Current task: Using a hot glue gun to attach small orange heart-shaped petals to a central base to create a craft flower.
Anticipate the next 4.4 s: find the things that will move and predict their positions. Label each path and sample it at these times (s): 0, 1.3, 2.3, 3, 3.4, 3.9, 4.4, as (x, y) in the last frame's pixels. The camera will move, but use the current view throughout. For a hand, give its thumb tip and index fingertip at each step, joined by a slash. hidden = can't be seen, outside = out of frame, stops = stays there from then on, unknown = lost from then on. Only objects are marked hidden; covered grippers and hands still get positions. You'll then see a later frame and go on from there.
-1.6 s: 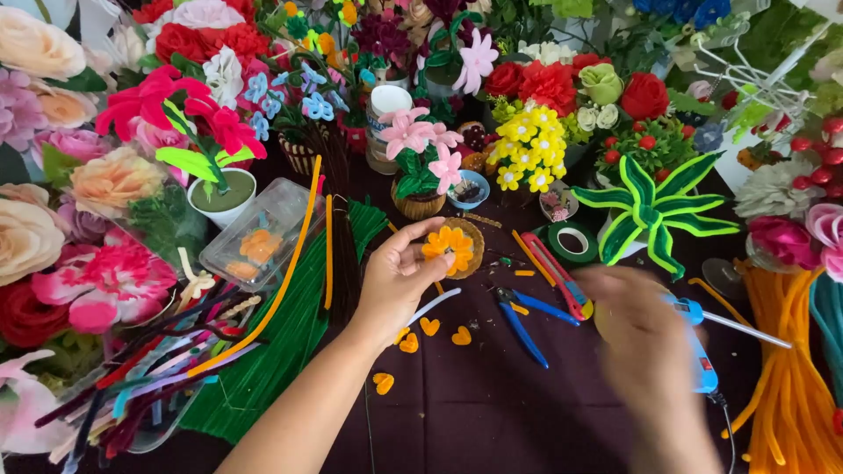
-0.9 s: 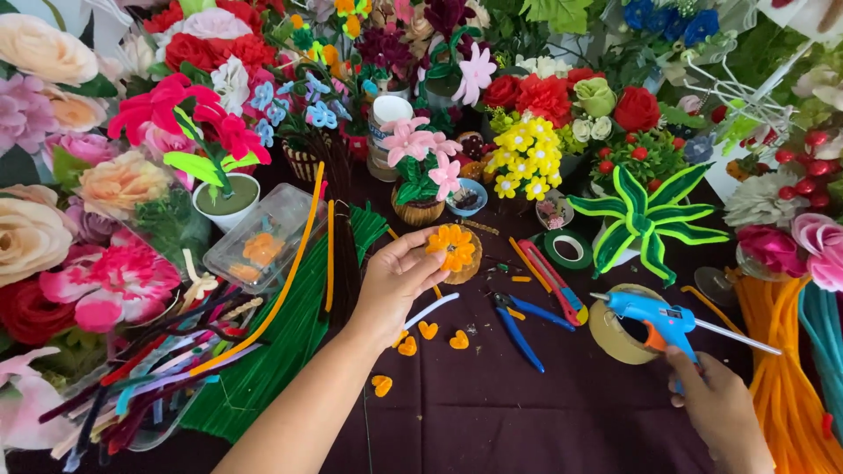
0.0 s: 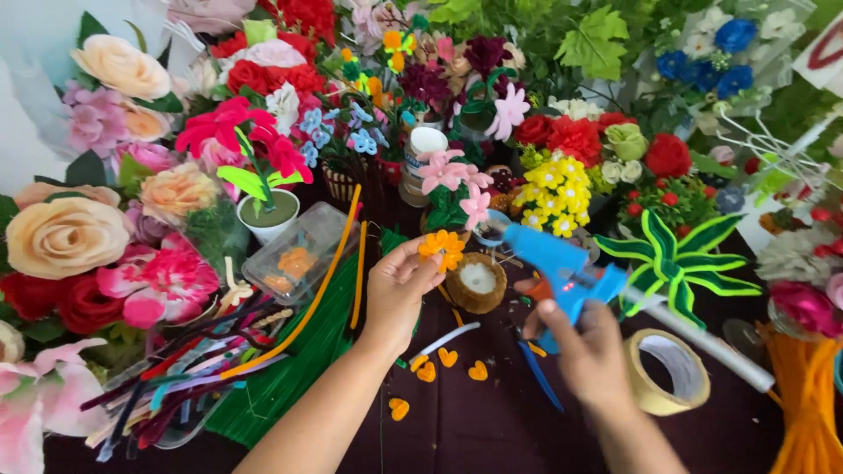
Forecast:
blue hot glue gun: (560, 270) (511, 314) stops
left hand: (438, 260)/(438, 242) (453, 271)/(448, 245) stops
right hand: (543, 300)/(521, 293) (501, 340)/(516, 302) (503, 339)/(517, 302) stops

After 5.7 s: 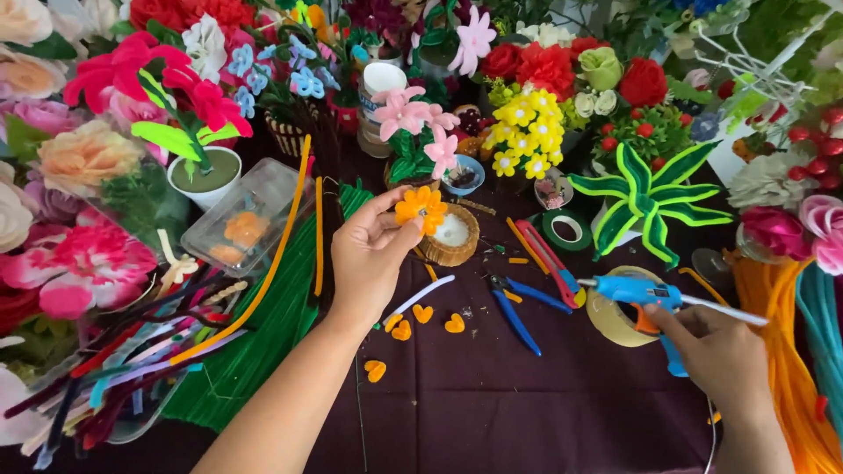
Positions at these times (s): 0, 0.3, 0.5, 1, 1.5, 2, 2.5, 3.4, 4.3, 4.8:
orange pipe-cleaner flower: (421, 209) (423, 209) (422, 209) (419, 208) (427, 216) (431, 219) (438, 227) (453, 250) (454, 253) (450, 257)
orange heart-shaped petal: (423, 313) (423, 313) (423, 313) (432, 295) (449, 268) (458, 256) (470, 244) (470, 244) hidden hidden
left hand: (422, 222)/(410, 189) (423, 221)/(412, 189) (422, 223)/(410, 187) (417, 223)/(398, 184) (424, 228)/(400, 192) (427, 231)/(404, 192) (436, 237)/(414, 193) (447, 259)/(451, 233) (451, 262)/(457, 236) (466, 264)/(462, 246)
right hand: (651, 306)/(668, 336) (589, 323)/(556, 299) (442, 316)/(434, 302) (431, 309)/(420, 290) (453, 284)/(448, 259) (464, 268)/(464, 249) (472, 254)/(475, 237) (470, 242)/(471, 244) stops

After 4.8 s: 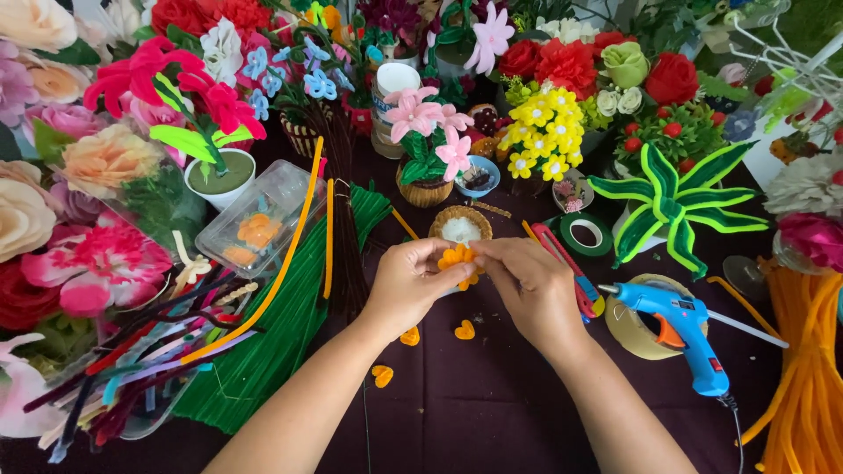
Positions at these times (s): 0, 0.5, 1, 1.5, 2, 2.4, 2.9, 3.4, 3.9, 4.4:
right hand: (477, 253)/(473, 252) (477, 255)/(477, 246) (480, 247)/(479, 238) (485, 247)/(480, 246) (483, 249)/(480, 250) (487, 246)/(483, 230) (476, 253)/(478, 241) (482, 247)/(484, 236) (476, 252)/(480, 243) (479, 250)/(482, 248)

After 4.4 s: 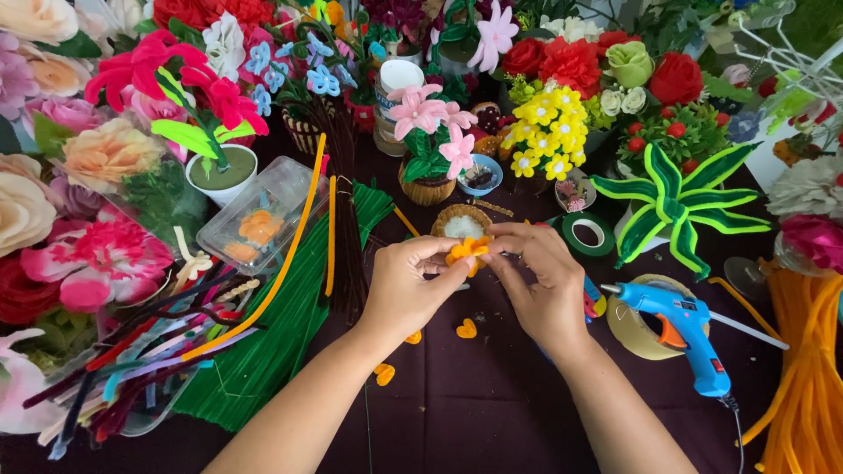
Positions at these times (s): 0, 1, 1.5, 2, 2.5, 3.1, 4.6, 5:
orange pipe-cleaner flower: (465, 252) (467, 246) (452, 238) (442, 223) (448, 229) stops
blue hot glue gun: (681, 315) (681, 315) (681, 315) (681, 315) (681, 315) (678, 315) (527, 286) (526, 284)
orange heart-shaped petal: hidden (485, 242) (499, 241) (460, 283) (473, 292) stops
left hand: (471, 261)/(471, 241) (466, 257)/(468, 234) (451, 248)/(450, 221) (439, 232)/(431, 201) (447, 241)/(442, 210) (456, 245)/(449, 212) (455, 245)/(444, 205) (457, 246)/(444, 205)
right hand: (484, 248)/(487, 247) (490, 251)/(489, 250) (504, 247)/(499, 239) (471, 283)/(465, 280) (529, 277)/(518, 267) (687, 345)/(689, 358) (516, 328)/(535, 287) (516, 328)/(542, 293)

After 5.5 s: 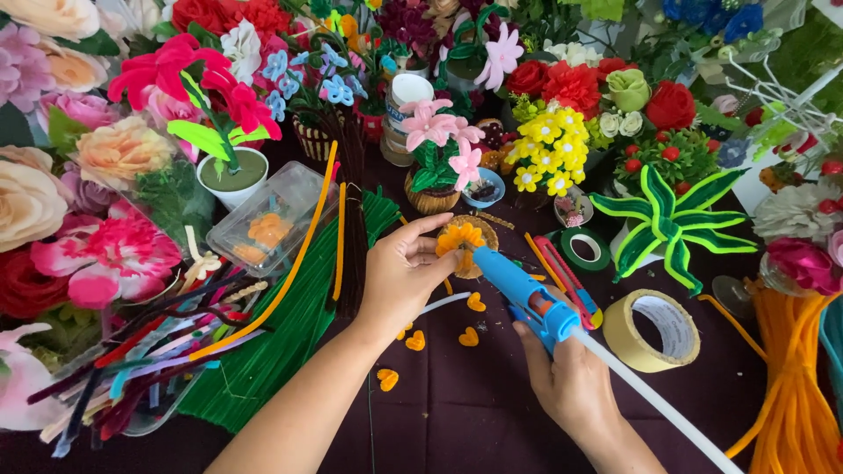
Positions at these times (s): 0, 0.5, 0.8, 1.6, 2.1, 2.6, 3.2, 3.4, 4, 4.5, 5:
orange pipe-cleaner flower: (461, 242) (460, 243) (461, 242) (459, 243) (461, 244) (461, 242) (458, 240) (459, 241) (461, 241) (452, 237) (447, 233)
blue hot glue gun: (531, 295) (534, 295) (533, 294) (535, 295) (531, 295) (684, 322) stops
orange heart-shaped petal: (476, 303) (476, 303) (476, 303) (476, 303) (476, 303) (476, 303) (476, 303) (476, 303) (472, 300) (470, 308) (485, 272)
left hand: (464, 254)/(453, 215) (462, 253)/(452, 214) (463, 253)/(453, 214) (462, 254)/(450, 213) (463, 255)/(451, 215) (463, 254)/(450, 209) (460, 251)/(445, 208) (460, 250)/(446, 208) (458, 253)/(446, 208) (451, 248)/(437, 203) (446, 245)/(433, 200)
right hand: (518, 335)/(545, 301) (524, 334)/(549, 294) (522, 333)/(549, 296) (522, 334)/(548, 294) (522, 335)/(546, 296) (678, 360)/(652, 350) (675, 338)/(694, 351) (658, 328)/(646, 318) (478, 301)/(475, 297) (479, 308)/(471, 299) (494, 267)/(491, 262)

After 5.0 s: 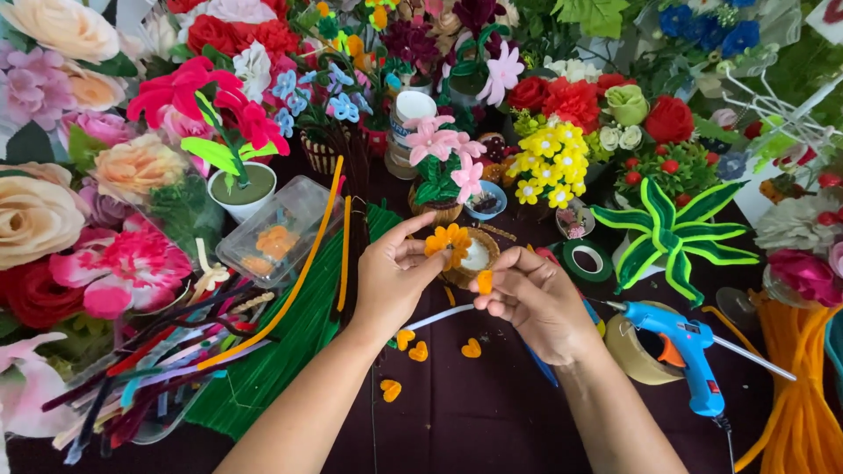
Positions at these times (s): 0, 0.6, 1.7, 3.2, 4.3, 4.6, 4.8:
orange pipe-cleaner flower: (448, 244) (451, 249) (470, 274) (474, 284) (475, 289) (475, 288) (480, 285)
left hand: (447, 255)/(434, 212) (452, 262)/(439, 219) (466, 284)/(455, 232) (472, 294)/(464, 233) (478, 293)/(470, 225) (481, 299)/(474, 225) (480, 304)/(476, 221)
right hand: (494, 278)/(491, 273) (493, 281)/(484, 270) (492, 268)/(502, 252) (495, 276)/(507, 267) (501, 271)/(509, 250) (478, 288)/(500, 247) (488, 280)/(505, 244)

